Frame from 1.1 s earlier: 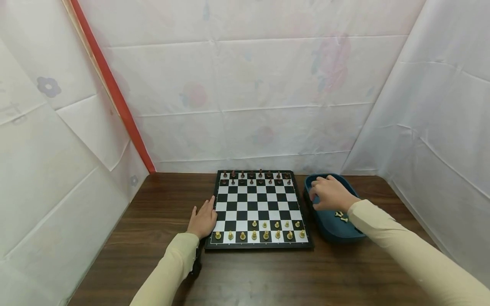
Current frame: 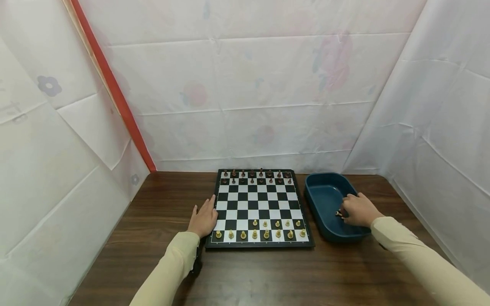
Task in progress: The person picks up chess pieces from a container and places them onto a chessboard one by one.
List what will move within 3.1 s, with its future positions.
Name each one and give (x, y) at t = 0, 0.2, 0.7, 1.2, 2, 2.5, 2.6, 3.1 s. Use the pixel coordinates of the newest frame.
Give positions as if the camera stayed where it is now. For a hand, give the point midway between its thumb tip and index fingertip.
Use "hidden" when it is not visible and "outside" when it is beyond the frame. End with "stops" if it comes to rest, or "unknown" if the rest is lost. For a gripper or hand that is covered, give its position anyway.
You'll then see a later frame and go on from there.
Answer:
right hand: (339, 221) (340, 221) (339, 221) (337, 221) (337, 219) (331, 211) (329, 208) (309, 203)

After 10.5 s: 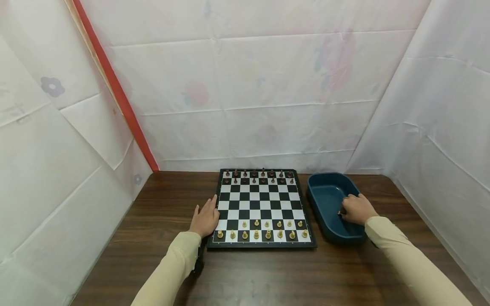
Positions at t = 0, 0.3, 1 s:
right hand: (338, 217) (336, 215) (327, 208)

